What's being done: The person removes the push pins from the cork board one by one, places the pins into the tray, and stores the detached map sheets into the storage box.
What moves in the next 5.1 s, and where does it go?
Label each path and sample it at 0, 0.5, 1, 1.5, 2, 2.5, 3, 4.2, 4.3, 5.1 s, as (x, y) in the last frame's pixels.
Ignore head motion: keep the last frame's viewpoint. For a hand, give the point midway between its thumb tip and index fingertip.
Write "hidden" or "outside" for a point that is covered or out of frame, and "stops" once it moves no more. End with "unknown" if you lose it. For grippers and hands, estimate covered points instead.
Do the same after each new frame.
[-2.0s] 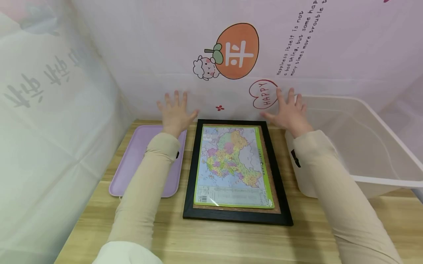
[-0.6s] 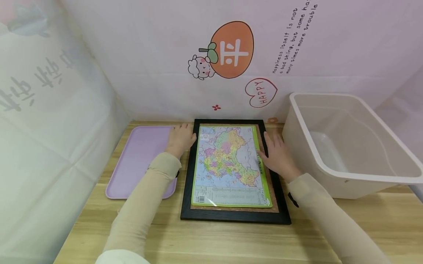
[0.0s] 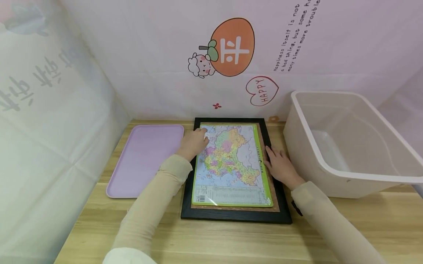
left hand: (211, 134) (229, 139) (246, 145) (254, 146) (256, 145) (257, 146) (258, 145) (257, 143) (257, 143) (260, 145)

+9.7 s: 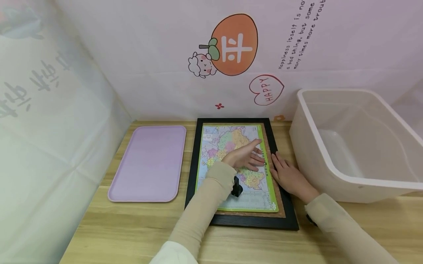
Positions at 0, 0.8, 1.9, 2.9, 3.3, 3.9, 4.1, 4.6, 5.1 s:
small red push pin: (266, 164) (266, 164) (265, 164) (266, 164) (269, 166) (269, 168) (270, 168) (265, 160) (244, 143)
left hand: (267, 148) (268, 149) (268, 161) (269, 161) (273, 161) (275, 164) (275, 164) (269, 154) (246, 139)

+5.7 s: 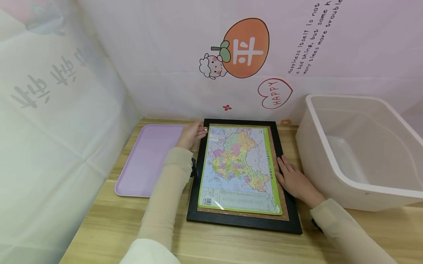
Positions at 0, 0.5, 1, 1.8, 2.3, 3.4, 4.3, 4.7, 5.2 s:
small red push pin: (206, 131) (187, 137) (180, 144) (183, 146) (183, 146) hidden hidden hidden hidden
left hand: (206, 124) (188, 130) (179, 138) (179, 138) (178, 138) (202, 137) (208, 143) stops

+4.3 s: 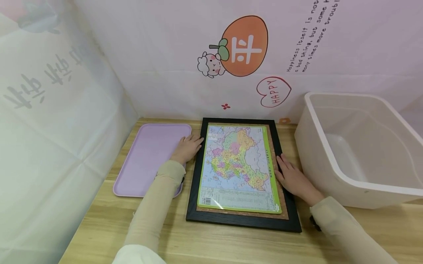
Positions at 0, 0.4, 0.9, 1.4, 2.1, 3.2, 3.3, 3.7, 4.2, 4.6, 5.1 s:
green-bordered map sheet: (238, 166) (238, 166) (238, 166) (238, 166) (238, 166) (239, 161) (239, 161) (240, 159) (247, 152) (259, 142) (282, 124)
right hand: (280, 163) (278, 158) (279, 155) (278, 156) (280, 152) (278, 149) (278, 148) (279, 145) (286, 137) (302, 128) (335, 113)

